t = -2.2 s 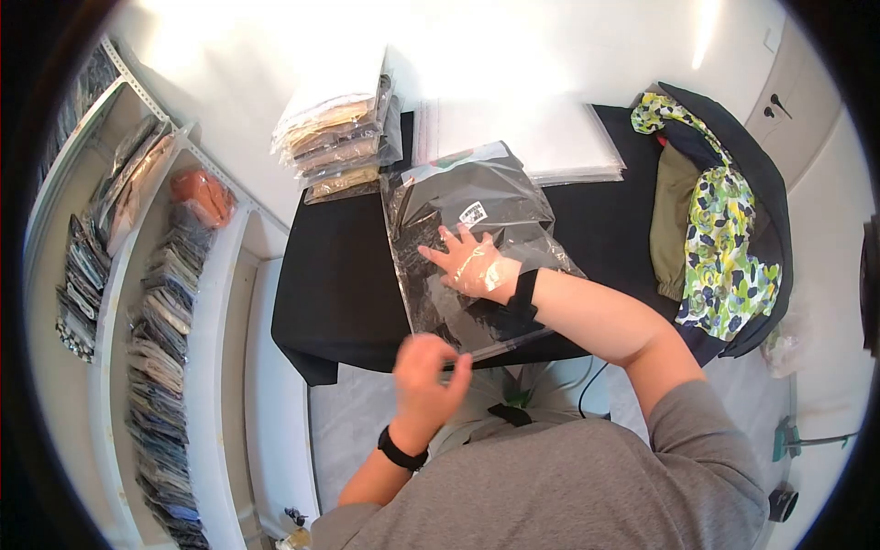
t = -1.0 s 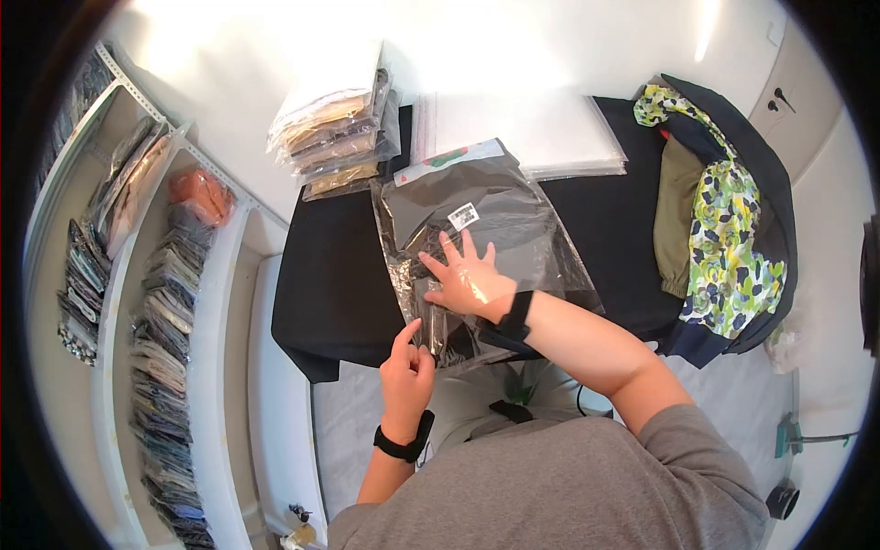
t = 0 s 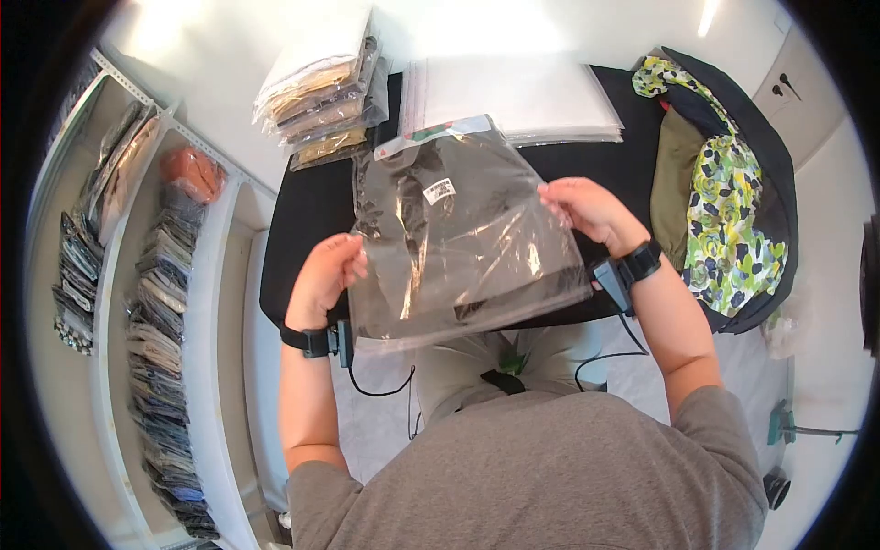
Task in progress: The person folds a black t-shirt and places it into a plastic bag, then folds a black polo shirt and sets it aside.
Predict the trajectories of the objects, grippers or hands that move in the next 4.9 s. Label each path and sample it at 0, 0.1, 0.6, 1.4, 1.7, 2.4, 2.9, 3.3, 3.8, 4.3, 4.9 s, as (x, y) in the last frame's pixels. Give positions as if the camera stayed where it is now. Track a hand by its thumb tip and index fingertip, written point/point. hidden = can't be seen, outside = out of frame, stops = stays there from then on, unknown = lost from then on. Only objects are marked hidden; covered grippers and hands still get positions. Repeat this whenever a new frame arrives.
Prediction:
dark printed t-shirt in clear plastic bag: (457, 227) (458, 215) (484, 142) (500, 225) (504, 226) (503, 219) (503, 217) (497, 216) (485, 212) (484, 210) (492, 217)
left hand: (356, 237)/(358, 251) (338, 203)/(341, 216) (296, 97)/(328, 81) (409, 310)/(415, 276) (419, 305)/(426, 291) (407, 245)/(412, 271) (408, 245)/(409, 270) (476, 253)/(478, 212) (470, 254)/(471, 207) (472, 256)/(473, 209) (490, 233)/(491, 181)
right hand: (541, 187)/(544, 201) (552, 150)/(552, 163) (633, 54)/(616, 61) (603, 291)/(592, 266) (600, 282)/(594, 275) (595, 233)/(594, 256) (511, 248)/(511, 219) (511, 250)/(505, 218) (528, 250)/(508, 217) unknown

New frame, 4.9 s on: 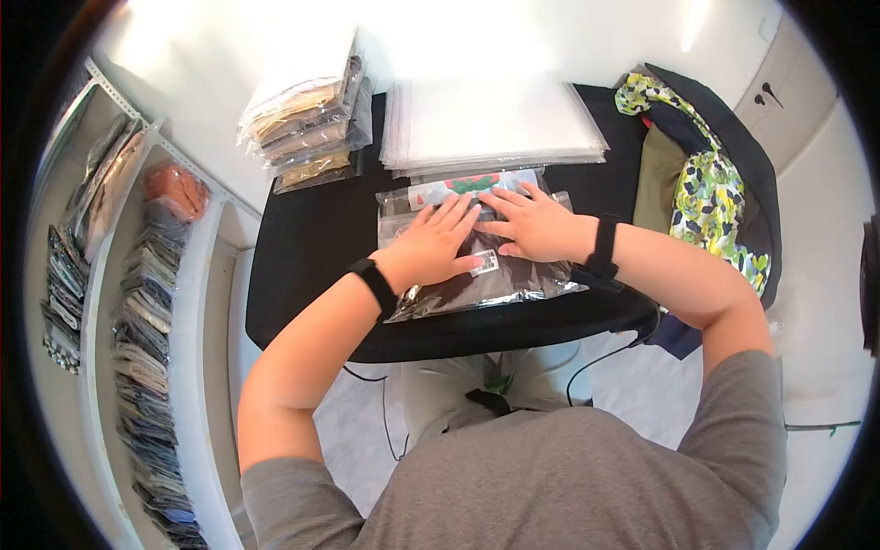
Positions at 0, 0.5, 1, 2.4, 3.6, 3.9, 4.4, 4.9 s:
dark printed t-shirt in clear plastic bag: (476, 245) (473, 239) (476, 239) (473, 237) (483, 237) (479, 262) (477, 276) (478, 277)
left hand: (474, 261)/(475, 209) (475, 258)/(472, 209) (474, 259)/(473, 208) (450, 294)/(448, 246) (376, 231)/(376, 254) (357, 172)/(357, 201) (385, 241)/(381, 259) (382, 238)/(390, 251)
right hand: (504, 252)/(481, 225) (506, 242)/(481, 220) (507, 243)/(481, 219) (514, 296)/(499, 255) (593, 227)/(604, 239) (573, 155)/(568, 179) (550, 214)/(549, 221) (549, 215)/(549, 221)

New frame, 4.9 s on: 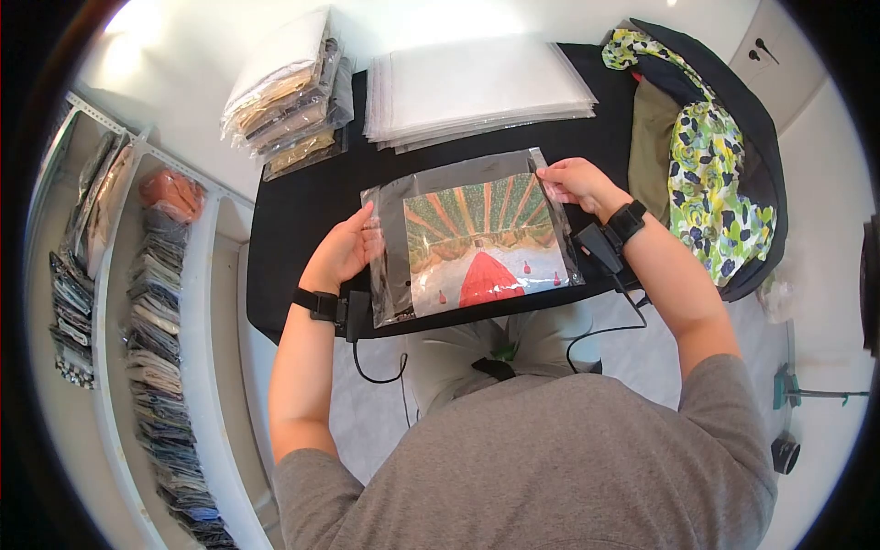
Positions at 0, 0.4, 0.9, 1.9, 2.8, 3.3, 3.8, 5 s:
dark printed t-shirt in clear plastic bag: (472, 241) (476, 237) (371, 71) (290, 56) (281, 55) stops
black trousers: (743, 107) (743, 107) (743, 107) (743, 107) (743, 107) (743, 107) (773, 133) (663, 199)
left hand: (368, 209)/(378, 221) (396, 217)/(409, 214) (235, 80)/(255, 71) (240, 72)/(242, 74) (319, 60)/(328, 78) (362, 157)/(369, 167) (367, 152)/(374, 162) (584, 141)/(580, 150)
right hand: (538, 172)/(539, 178) (539, 165)/(542, 180) outside (535, 130)/(523, 130) (569, 163)/(555, 159) (723, 98)/(726, 91) (762, 97)/(757, 97) (679, 91)/(690, 88)

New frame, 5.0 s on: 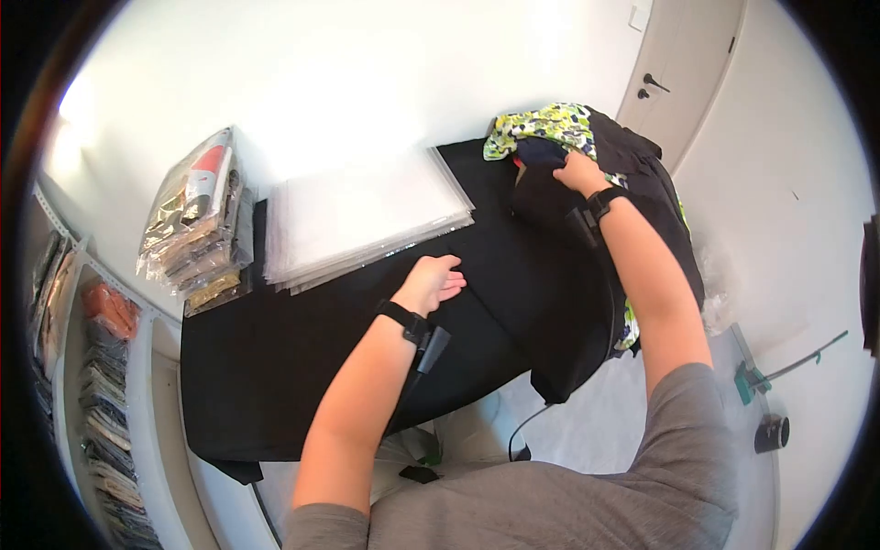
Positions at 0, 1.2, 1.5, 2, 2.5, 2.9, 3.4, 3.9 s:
black trousers: (557, 282) hidden outside outside (464, 547) (472, 479) (541, 458) (661, 362)

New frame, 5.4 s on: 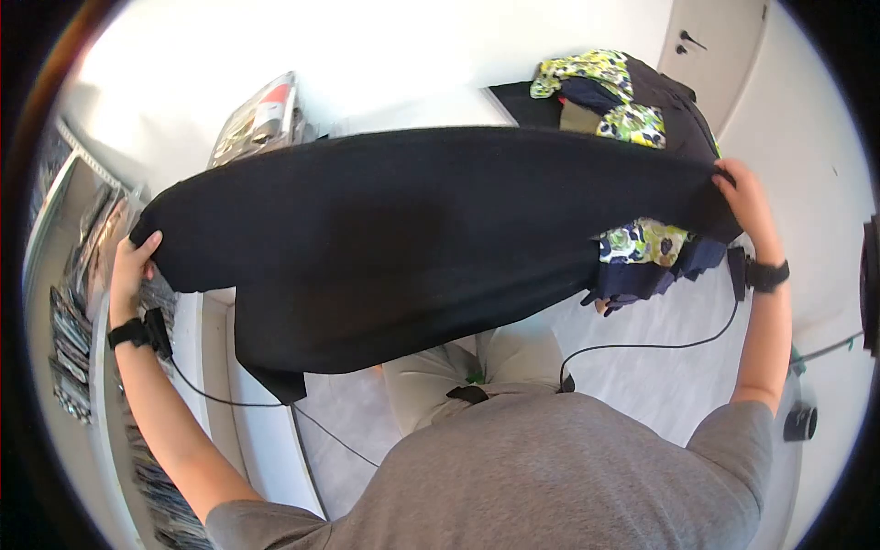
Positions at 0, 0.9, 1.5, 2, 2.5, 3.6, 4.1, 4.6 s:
black trousers: (447, 199) (413, 255) (418, 259) (403, 253) (401, 259) (401, 270) (407, 263) (416, 261)
left hand: (160, 238)/(161, 237) (237, 291)/(241, 306) (247, 293)/(246, 303) (324, 285)/(324, 261) (359, 295)/(363, 264) (331, 289)/(335, 274) (361, 335)/(347, 281) (369, 335)/(361, 287)
right hand: (717, 176)/(720, 164) (654, 152)/(662, 143) (658, 150)/(668, 146) (453, 230)/(443, 212) (417, 238)/(417, 235) (394, 361)/(363, 333) (433, 240)/(431, 226) (477, 209)/(479, 192)

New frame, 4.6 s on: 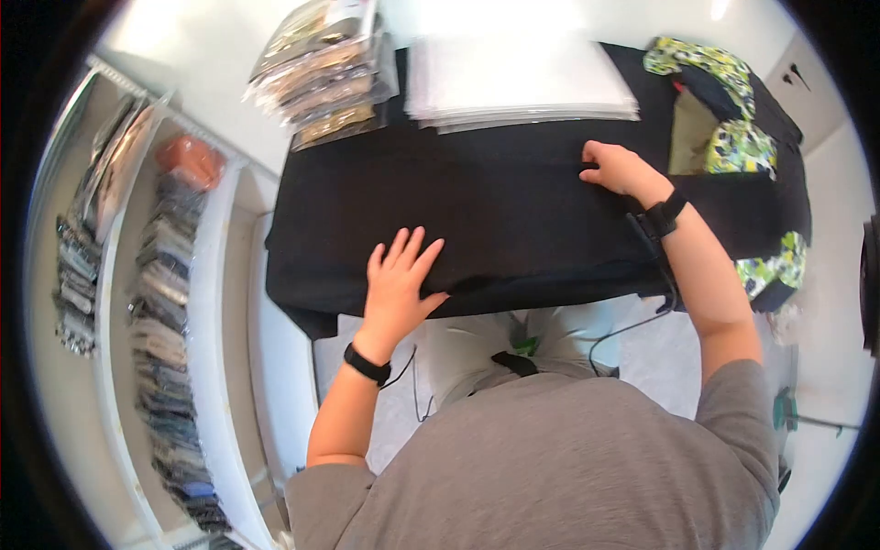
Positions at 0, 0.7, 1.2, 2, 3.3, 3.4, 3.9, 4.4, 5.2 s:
black trousers: (509, 223) (568, 218) (566, 214) (526, 197) (515, 200) (516, 199) (511, 203) (548, 203) (566, 197)
left hand: (437, 298)/(442, 244) (437, 300)/(445, 249) (435, 299)/(446, 247) (443, 283)/(447, 243) (470, 244)/(456, 228) (476, 245)/(462, 228) (469, 232)/(451, 232) (475, 243)/(476, 224) (472, 241)/(473, 226)
right hand: (584, 178)/(587, 159) (758, 205)/(771, 206) (766, 187)/(780, 190) (795, 156)/(807, 155) (535, 233)/(537, 222) (534, 229)/(537, 222) (528, 234)/(542, 228) (576, 229)/(582, 214) (764, 185)/(761, 181)

